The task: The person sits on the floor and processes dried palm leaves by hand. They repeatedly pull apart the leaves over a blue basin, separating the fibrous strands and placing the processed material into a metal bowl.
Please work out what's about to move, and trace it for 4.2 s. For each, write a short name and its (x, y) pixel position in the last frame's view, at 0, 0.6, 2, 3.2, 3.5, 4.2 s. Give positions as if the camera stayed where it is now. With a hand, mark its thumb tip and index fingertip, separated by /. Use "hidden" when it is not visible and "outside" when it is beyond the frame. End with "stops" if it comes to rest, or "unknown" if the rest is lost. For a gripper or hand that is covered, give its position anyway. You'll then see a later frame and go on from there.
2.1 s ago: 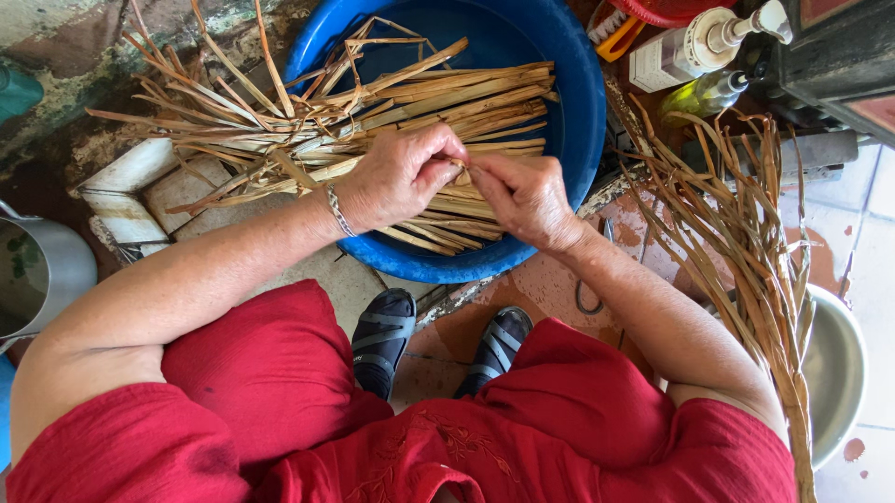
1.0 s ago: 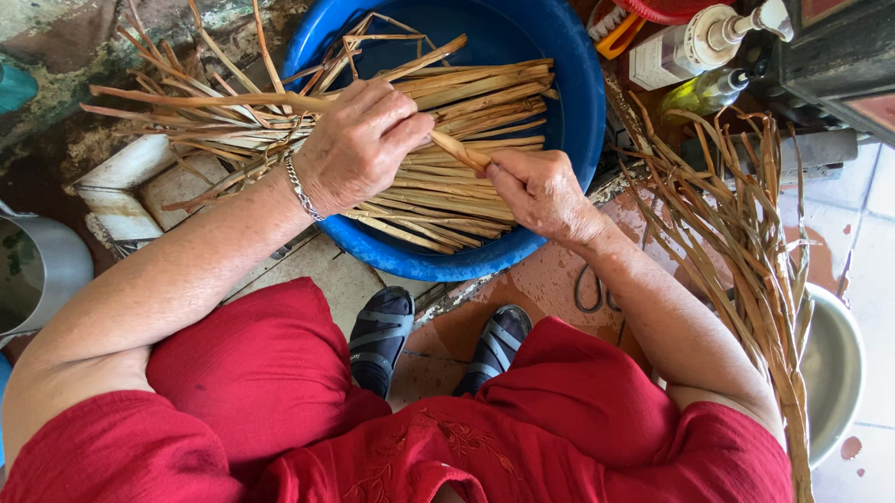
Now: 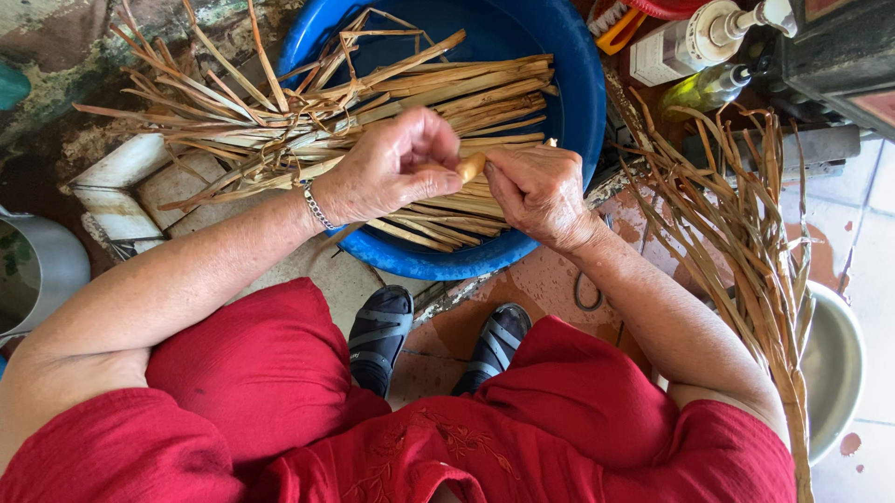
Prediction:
bunch of dried palm leaves: (468, 168) (461, 177) (548, 180) (510, 197) (533, 203) (524, 233)
dried palm leaf strip: hidden hidden (437, 149) (494, 144) (480, 121) (463, 145)
left hand: (454, 182)/(455, 156) (457, 177)/(460, 162) (428, 181)/(426, 165) (463, 166)/(465, 155) (439, 136)/(442, 114) (435, 144)/(431, 146)
right hand: (487, 165)/(482, 155) (474, 175)/(477, 182) (574, 180)/(553, 175) (552, 104)/(557, 113) (552, 111)/(557, 81) (509, 152)/(508, 159)

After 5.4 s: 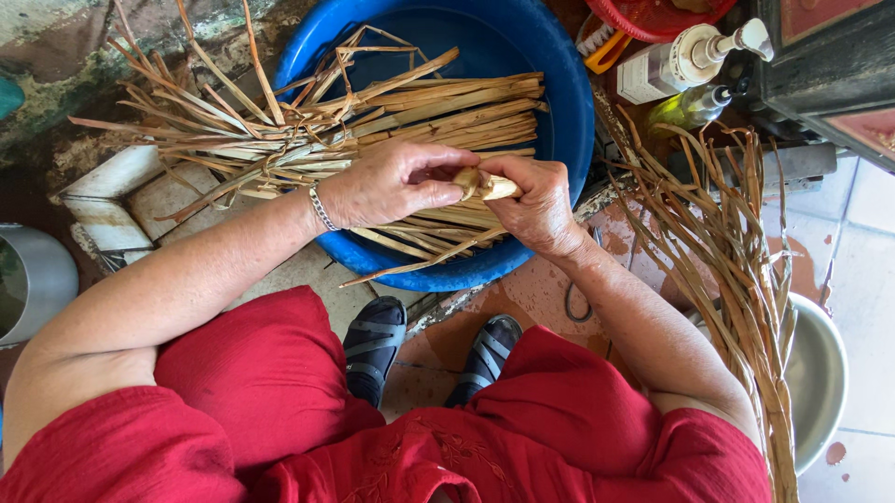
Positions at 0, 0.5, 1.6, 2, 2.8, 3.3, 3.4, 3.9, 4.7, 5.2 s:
bunch of dried palm leaves: (482, 238) (485, 245) (510, 253) (506, 253) (475, 239) (469, 245) (485, 247) (516, 203) (544, 225) (543, 221)
dried palm leaf strip: (466, 182) (460, 176) (428, 139) (442, 153) (462, 179) (460, 178) (456, 163) (488, 187) hidden hidden
dried palm leaf strip: (397, 81) (397, 81) (397, 81) (397, 81) (397, 81) (397, 81) (397, 81) (397, 81) (396, 87) (418, 95)
left hand: (459, 198)/(478, 164) (458, 183)/(459, 170) (413, 143)/(414, 128) (428, 160)/(426, 170) (453, 198)/(459, 165) (454, 178)/(449, 167) (446, 155)/(440, 149) (440, 200)/(454, 190) (400, 145)/(408, 127) (404, 97)/(414, 83)
right hand: (474, 182)/(478, 168) (473, 191)/(471, 176) (485, 182)/(472, 166) (486, 180)/(479, 157) (474, 176)/(474, 167) (462, 186)/(459, 174) (472, 166)/(469, 152) (553, 107)/(514, 100) (605, 137)/(579, 146) (567, 142)/(554, 141)

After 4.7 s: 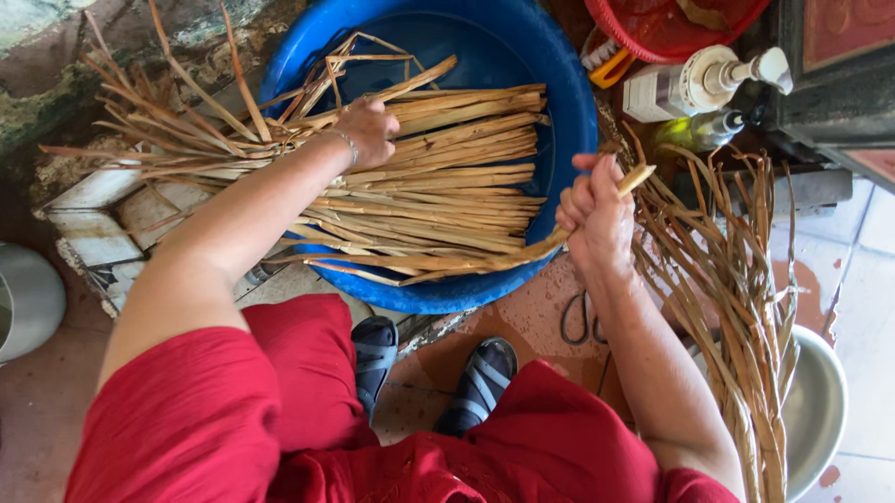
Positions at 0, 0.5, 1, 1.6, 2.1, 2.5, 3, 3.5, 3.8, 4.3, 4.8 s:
bunch of dried palm leaves: (543, 247) (542, 243) (559, 179) (558, 190) (541, 170) (542, 176) (530, 189) (524, 174) (517, 178) (505, 129) (603, 99)
dried palm leaf strip: (392, 92) (416, 100) (456, 56) (477, 106) (442, 65) (457, 60) (475, 110) (478, 91) (474, 77) (481, 50) (509, 124)
left hand: (396, 155)/(404, 135) (399, 106)/(411, 91) (423, 49)/(443, 14) (447, 93)/(441, 115) (421, 51)/(411, 47) (444, 74)/(434, 82) (463, 111)/(451, 110) (486, 103)/(492, 67) (472, 69)/(471, 62) (472, 67)/(476, 23) (427, 163)/(415, 180)
right hand: (610, 159)/(581, 166) (569, 161)/(555, 159) (542, 78)/(529, 42) (533, 91)/(527, 79) (511, 85)/(505, 79) (505, 78)/(502, 58) (493, 93)/(497, 83) (492, 72)/(494, 68) (484, 78)/(485, 68) outside outside

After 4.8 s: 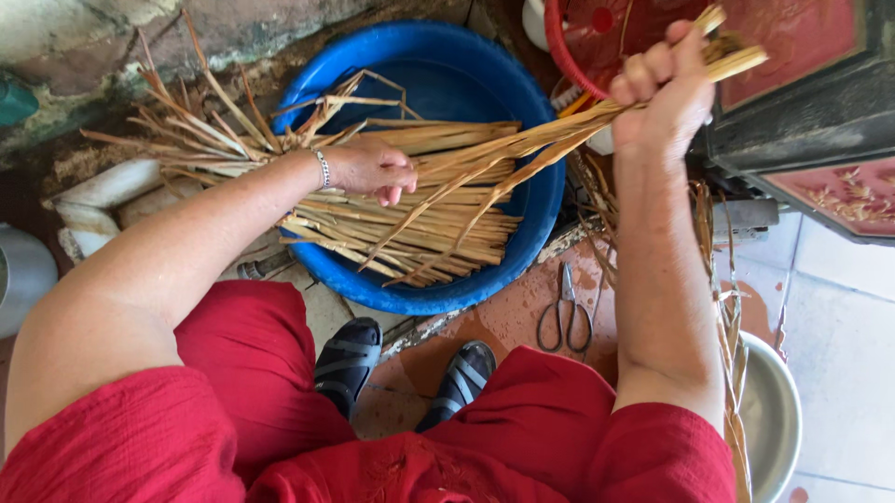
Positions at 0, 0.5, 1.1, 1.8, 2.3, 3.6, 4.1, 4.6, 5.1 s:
bunch of dried palm leaves: (566, 136) (563, 187) (559, 199) (550, 202) (531, 199) (499, 203) (503, 207) (494, 204) (488, 207)
dried palm leaf strip: hidden hidden hidden (440, 139) (424, 84) (428, 113) (430, 102) (449, 123) (465, 132)
left hand: (419, 180)/(407, 197) (390, 182)/(406, 179) (432, 175)/(418, 164) (428, 140)/(423, 129) (378, 48)/(389, 50) (408, 103)/(397, 123) (411, 100)/(402, 90) (434, 124)/(447, 93) (463, 150)/(469, 111)
right hand: (707, 27)/(678, 36) (610, 80)/(605, 90) (582, 111)/(577, 115) (552, 112)/(546, 107) (490, 134)/(479, 134) (476, 121)/(479, 119) (470, 131)/(469, 133) (466, 131)/(468, 128) (476, 123)/(475, 115)

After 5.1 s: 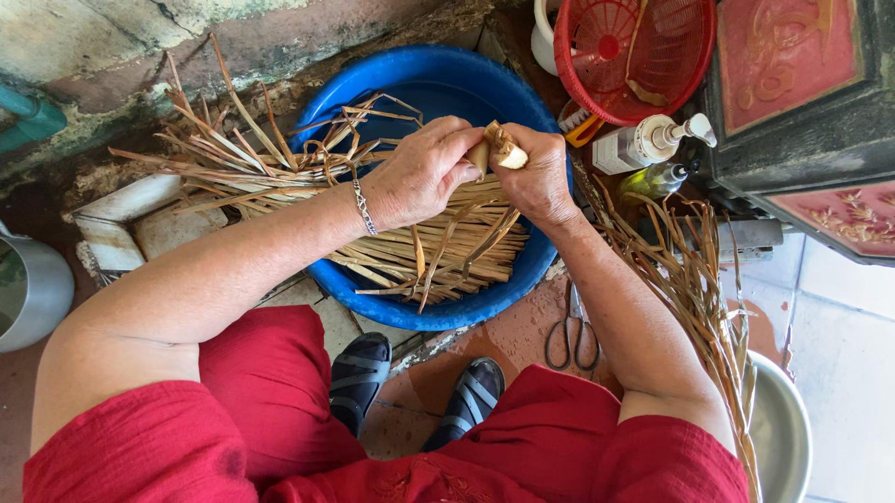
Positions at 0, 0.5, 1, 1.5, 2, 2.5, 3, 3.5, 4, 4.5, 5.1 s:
bunch of dried palm leaves: (499, 226) (506, 218) (536, 201) (515, 213) (536, 192) (553, 164) (560, 216) (566, 230) (543, 223) (529, 217) (527, 214)
dried palm leaf strip: (478, 154) (456, 130) (456, 119) (449, 121) (499, 112) (499, 185) (488, 210) hidden hidden hidden hidden
dried palm leaf strip: hidden hidden hidden hidden hidden hidden hidden (422, 156) (444, 133) (423, 114) (437, 119)
left hand: (477, 172)/(483, 135) (455, 134)/(454, 123) (420, 134)/(426, 118) (423, 134)/(446, 102) (448, 132)/(471, 110) (446, 210)/(466, 190) (425, 233)/(424, 213) (429, 174)/(426, 168) (444, 141)/(449, 129) (391, 106)/(408, 86) (418, 109)/(420, 106)
right hand: (488, 145)/(488, 138) (476, 140)/(473, 140) (518, 117)/(516, 96) (477, 146)/(475, 134) (557, 96)/(531, 104) (614, 79)/(594, 69) (626, 111)/(604, 133) (569, 164)/(574, 154) (541, 150)/(542, 129) (501, 157)/(495, 151) (497, 154)/(490, 144)

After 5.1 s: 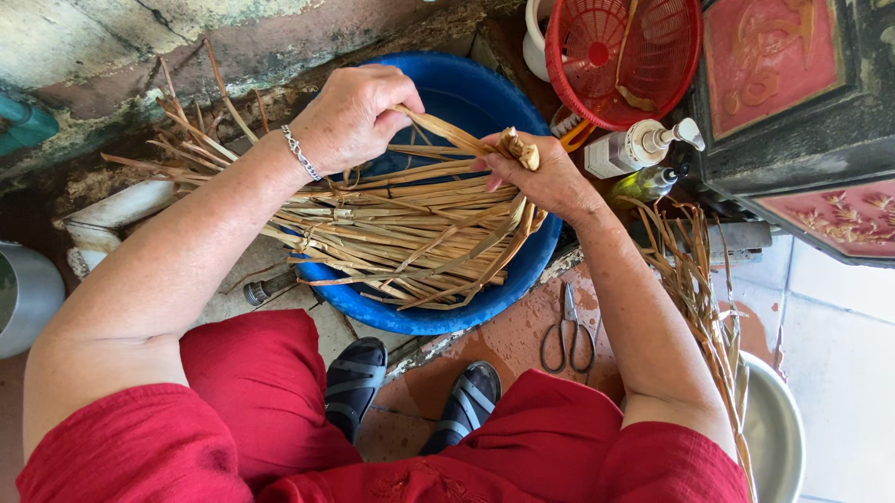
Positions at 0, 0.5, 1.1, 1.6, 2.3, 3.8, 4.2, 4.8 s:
bunch of dried palm leaves: (520, 218) (510, 220) (529, 197) (527, 177) (569, 224) (533, 227) (524, 226) (524, 223)
dried palm leaf strip: (431, 124) (439, 133) (453, 81) (495, 176) hidden hidden hidden hidden
dried palm leaf strip: hidden hidden hidden hidden (435, 176) (424, 118) (435, 151) (435, 140)
left hand: (411, 115)/(413, 112) (422, 129)/(414, 124) (418, 103)/(415, 97) (470, 213)/(461, 221) (432, 186)/(428, 155) (387, 93)/(391, 91) (409, 149)/(408, 162) (414, 135)/(409, 140)
right hand: (490, 159)/(483, 149) (481, 154)/(478, 153) (541, 106)/(531, 94) (570, 90)/(555, 94) (601, 140)/(591, 153) (484, 165)/(486, 164) (493, 148)/(495, 145) (490, 149)/(496, 149)

